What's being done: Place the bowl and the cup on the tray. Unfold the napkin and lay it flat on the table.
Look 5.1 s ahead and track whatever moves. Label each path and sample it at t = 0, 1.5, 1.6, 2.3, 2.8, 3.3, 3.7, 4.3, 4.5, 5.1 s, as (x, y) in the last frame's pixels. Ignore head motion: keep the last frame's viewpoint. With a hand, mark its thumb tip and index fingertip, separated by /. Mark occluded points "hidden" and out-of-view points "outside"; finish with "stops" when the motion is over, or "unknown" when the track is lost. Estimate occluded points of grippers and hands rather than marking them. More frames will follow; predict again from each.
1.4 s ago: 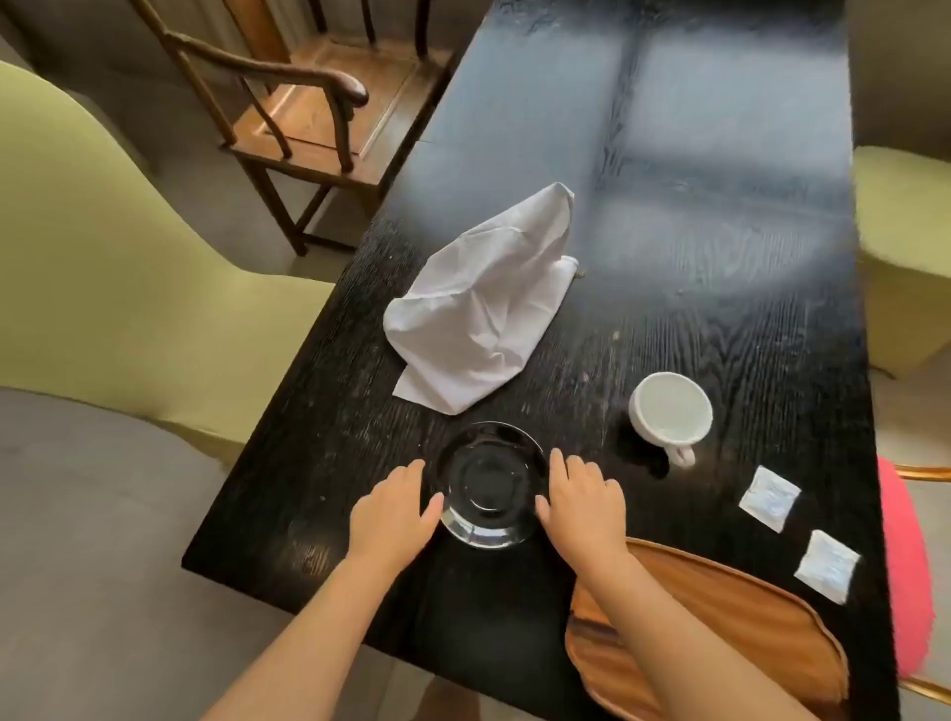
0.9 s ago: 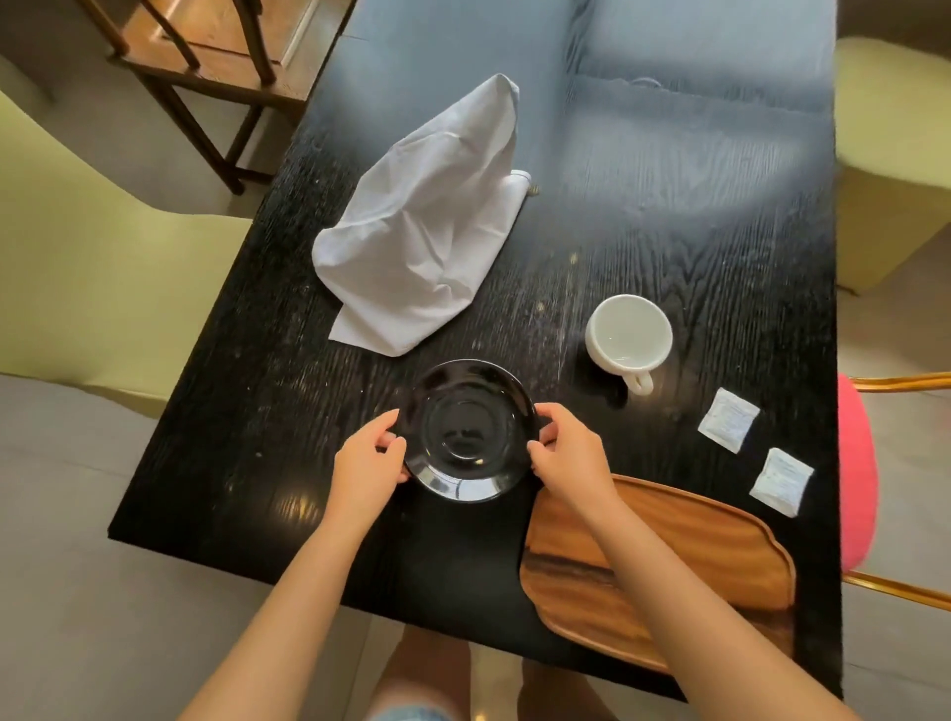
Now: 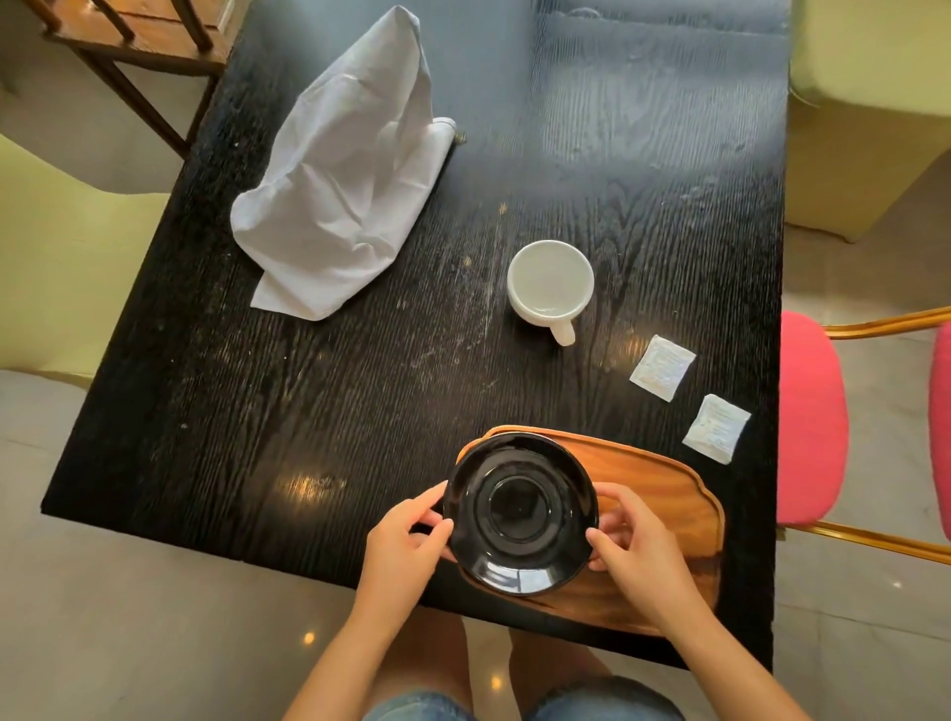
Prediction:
white cup: (550, 284) (538, 306) (542, 310) (519, 516) stops
white cloth napkin: (342, 175) (342, 175) (342, 175) (342, 175) (342, 175) (342, 175) (342, 175) (342, 175) (334, 187) (216, 114)
left hand: (445, 524)/(447, 479) (528, 351)/(501, 273) (532, 350)/(521, 282) (494, 570)/(481, 473) (494, 573)/(469, 473) (499, 569)/(477, 478) (385, 455)/(382, 411) (289, 320)/(298, 276) (299, 334)/(296, 304) (71, 81)/(62, 86)
right hand: (585, 532)/(579, 490) (549, 346)/(572, 270) (547, 354)/(573, 280) (528, 571)/(548, 471) (568, 555)/(563, 489) (572, 555)/(565, 503) (507, 429)/(496, 399) (342, 354)/(340, 312) (332, 329)/(322, 323) (200, 136)/(170, 106)

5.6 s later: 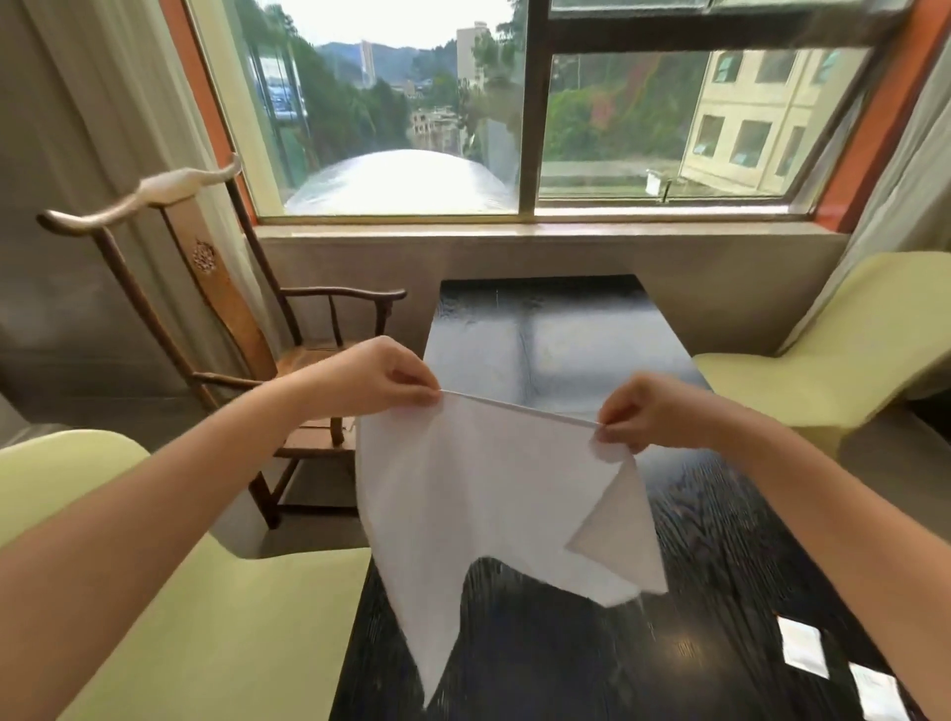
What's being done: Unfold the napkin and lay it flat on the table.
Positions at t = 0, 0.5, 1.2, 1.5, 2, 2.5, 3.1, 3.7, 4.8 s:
white cloth napkin: (498, 498) (493, 515) (484, 509) (485, 585) (493, 636) stops
left hand: (441, 394)/(449, 396) (393, 366)/(399, 366) (379, 568)/(375, 574) outside outside outside/(485, 705) (455, 671)/(451, 619) (428, 574)/(409, 546) (436, 660)/(435, 626)
right hand: (599, 435)/(602, 445) (613, 362)/(606, 365) (610, 589)/(595, 586) outside outside outside/(501, 708) (536, 694)/(552, 645) (560, 602)/(579, 572) (553, 677)/(549, 634)

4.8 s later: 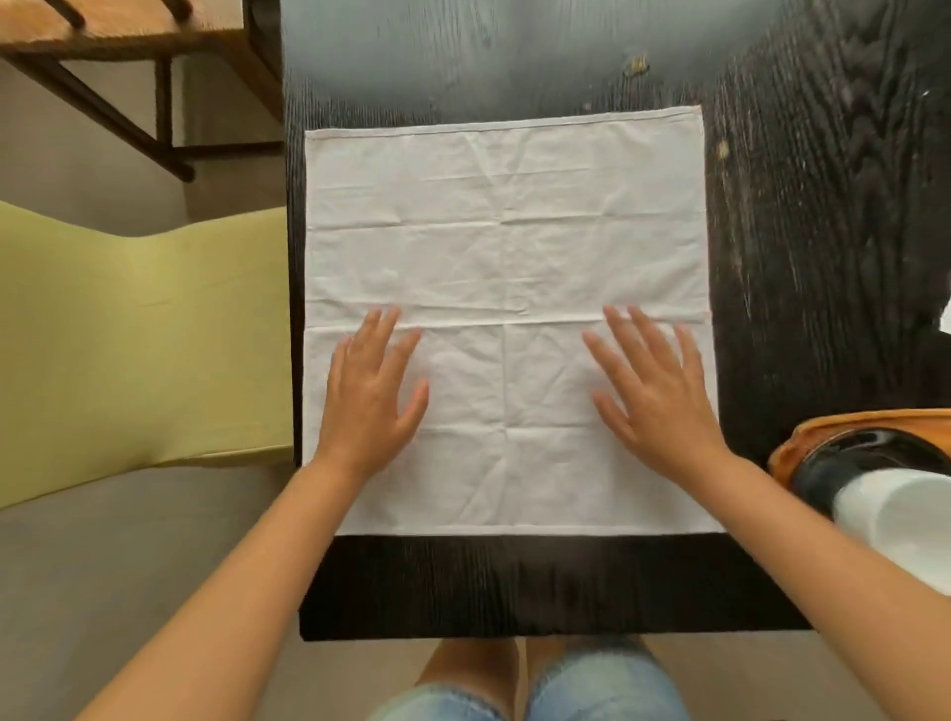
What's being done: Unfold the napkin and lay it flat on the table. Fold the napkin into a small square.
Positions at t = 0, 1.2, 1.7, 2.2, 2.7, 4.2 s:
white cloth napkin: (507, 323) (505, 334) (505, 334) (501, 356) (492, 295) (513, 413)
left hand: (423, 380)/(416, 332) (386, 504)/(371, 502) (374, 500)/(385, 494) (362, 446)/(365, 459) (322, 222)/(322, 219) (390, 311)/(371, 257)
right hand: (597, 386)/(593, 330) (649, 506)/(642, 499) (658, 499)/(651, 506) (660, 445)/(654, 439) (636, 196)/(637, 195) (611, 318)/(619, 263)

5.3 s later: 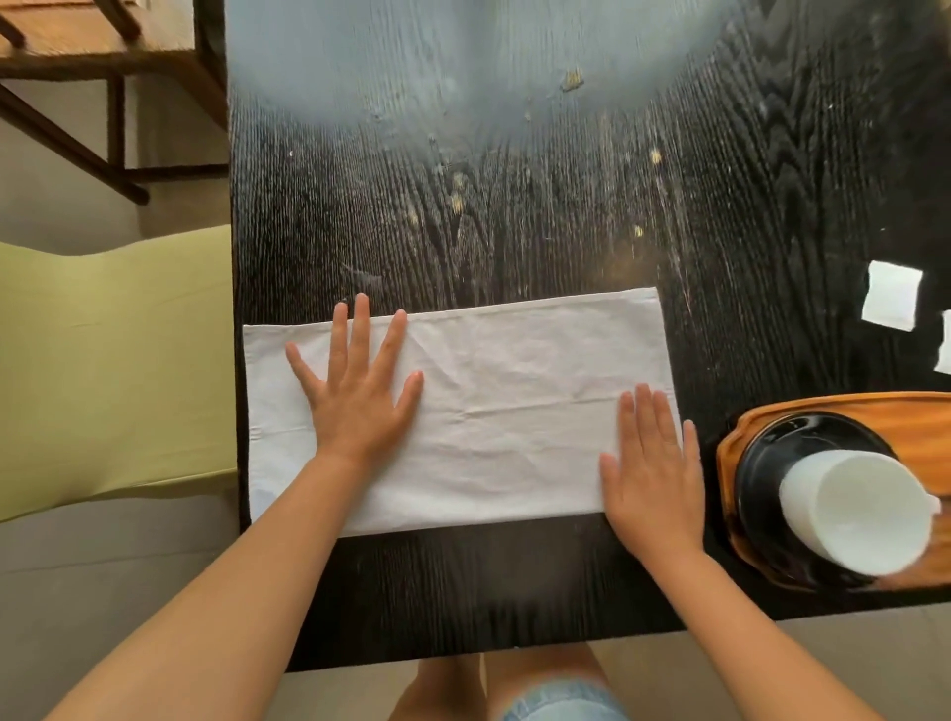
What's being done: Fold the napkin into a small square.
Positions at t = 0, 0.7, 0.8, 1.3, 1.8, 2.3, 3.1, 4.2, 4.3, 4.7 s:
white cloth napkin: (464, 412) (464, 412) (464, 412) (464, 412) (464, 417) (416, 410) (375, 428) (448, 428) (468, 425) (466, 423)
left hand: (411, 369)/(394, 312) (338, 472)/(315, 412) (337, 473)/(314, 413) (400, 424)/(371, 358) (396, 403)/(371, 357) (489, 321)/(480, 346) (251, 391)/(258, 385) (334, 389)/(338, 385) (356, 385)/(348, 370) (381, 394)/(368, 338)
right hand: (612, 451)/(639, 394) (610, 451)/(632, 391) (608, 450)/(633, 391) (634, 468)/(688, 420) (658, 431)/(656, 419) (458, 418)/(454, 423) (263, 476)/(261, 484) (524, 379)/(522, 391) (544, 377)/(545, 390) (409, 379)/(412, 318)

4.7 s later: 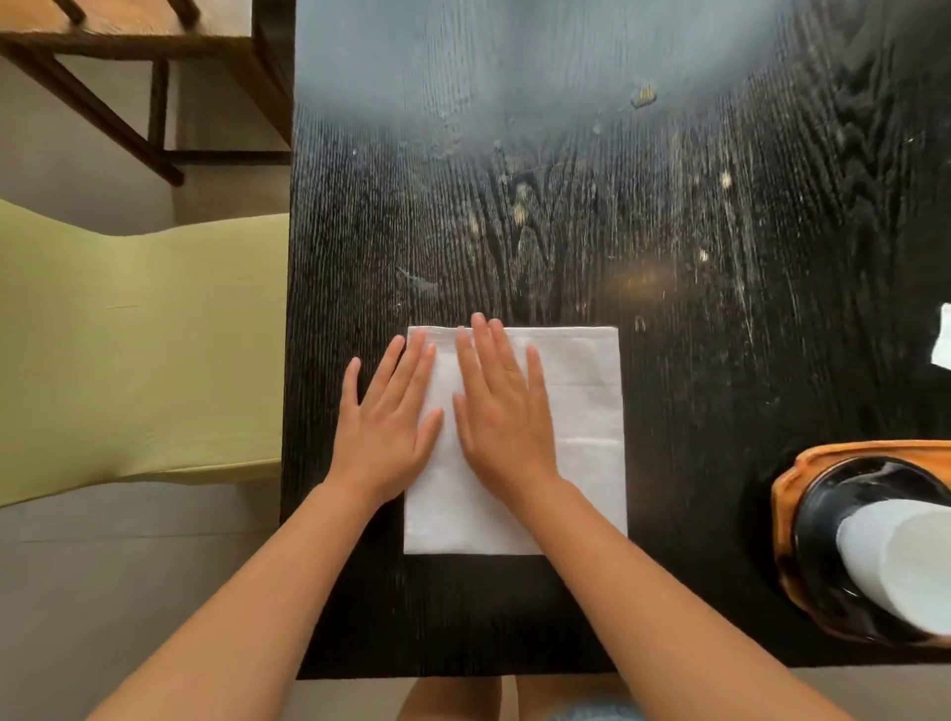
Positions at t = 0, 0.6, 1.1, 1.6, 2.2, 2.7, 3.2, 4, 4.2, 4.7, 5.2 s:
white cloth napkin: (516, 440) (516, 440) (516, 440) (516, 440) (516, 440) (514, 437) (518, 446) (519, 415) stops
left hand: (431, 404)/(420, 345) (434, 405)/(424, 342) (458, 414)/(436, 349) (472, 530)/(477, 456) (404, 540)/(444, 494) (394, 525)/(431, 491) (421, 538)/(426, 499) (416, 392)/(428, 398) (412, 386)/(424, 387) (501, 415)/(498, 355) (501, 410)/(502, 354)
right hand: (463, 391)/(470, 329) (509, 415)/(541, 346) (596, 487)/(606, 424) (598, 485)/(607, 424) (613, 547)/(608, 504) (623, 513)/(608, 497) (627, 512)/(619, 514) (614, 376)/(615, 394) (621, 369)/(620, 389) (540, 412)/(550, 347) (527, 410)/(536, 352)

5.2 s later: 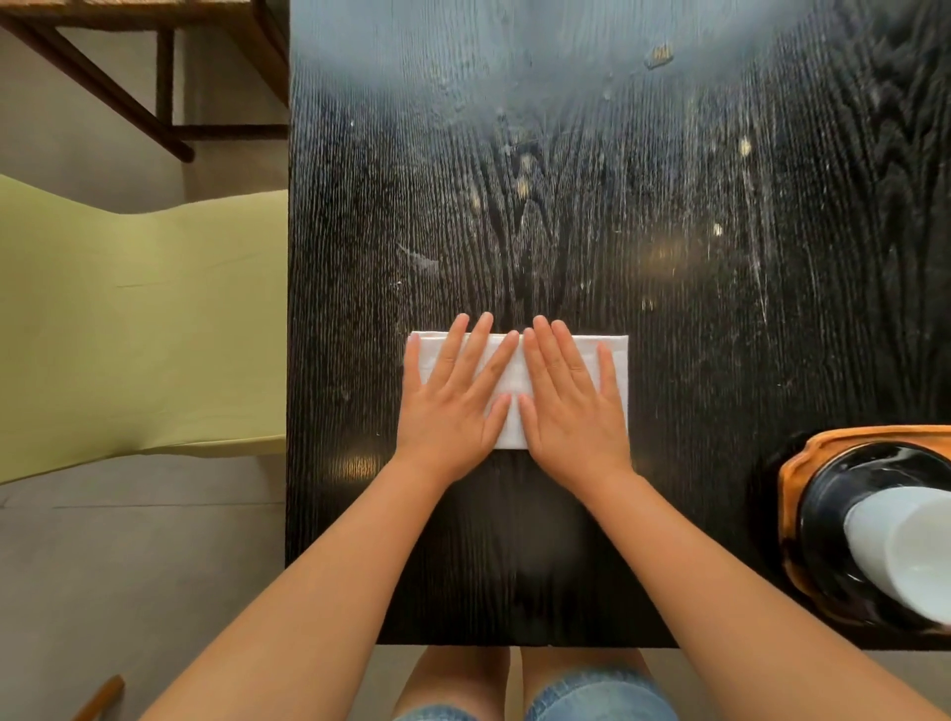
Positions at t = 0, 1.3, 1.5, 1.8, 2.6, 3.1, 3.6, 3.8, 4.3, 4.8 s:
white cloth napkin: (517, 391) (484, 418) (483, 417) (481, 415) (471, 366) (471, 359) (471, 360) (471, 360) (479, 408) (488, 426)
left hand: (501, 391)/(502, 333) (541, 381)/(546, 312) (491, 456)/(500, 390) (433, 501)/(459, 432) (421, 405)/(424, 403) (420, 376)/(388, 344) (459, 363)/(442, 306) (460, 365)/(442, 306) (453, 410)/(424, 355) (445, 412)/(453, 418)
right hand: (527, 390)/(538, 332) (558, 514)/(524, 493) (543, 498)/(520, 490) (530, 489)/(521, 483) (512, 387)/(524, 390) (513, 354)/(534, 345) (476, 351)/(471, 294) (476, 355)/(473, 295) (494, 421)/(501, 355) (496, 441)/(505, 372)

